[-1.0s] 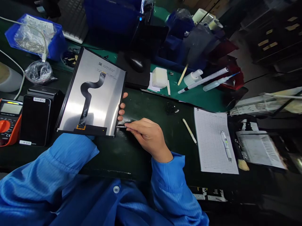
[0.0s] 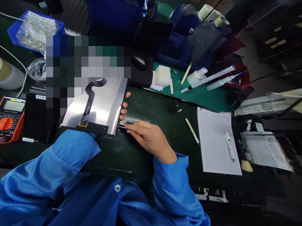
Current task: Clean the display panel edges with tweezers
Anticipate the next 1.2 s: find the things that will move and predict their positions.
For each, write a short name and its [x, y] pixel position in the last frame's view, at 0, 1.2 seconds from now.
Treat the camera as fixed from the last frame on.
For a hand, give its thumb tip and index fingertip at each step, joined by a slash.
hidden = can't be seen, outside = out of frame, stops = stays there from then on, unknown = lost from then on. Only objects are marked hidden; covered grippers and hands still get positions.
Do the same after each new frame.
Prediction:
silver-backed display panel with ribbon cable: [97, 94] [94, 87]
metal tweezers: [128, 128] [150, 114]
right hand: [129, 131]/[122, 127] [148, 114]/[146, 113]

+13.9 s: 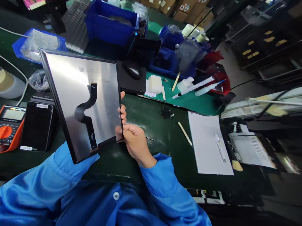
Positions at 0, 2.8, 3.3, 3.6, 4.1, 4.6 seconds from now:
silver-backed display panel with ribbon cable: [86, 104] hidden hidden hidden [95, 100] [95, 100]
metal tweezers: [147, 137] [127, 133] stops
right hand: [121, 132]/[120, 136] [129, 135]/[123, 133] stops

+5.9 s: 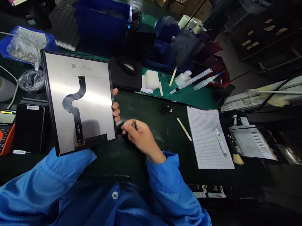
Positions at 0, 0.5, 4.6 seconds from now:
metal tweezers: [135, 125] [160, 120] [154, 128]
right hand: [125, 122]/[125, 129] [168, 104]/[163, 107] [125, 134]/[128, 138]

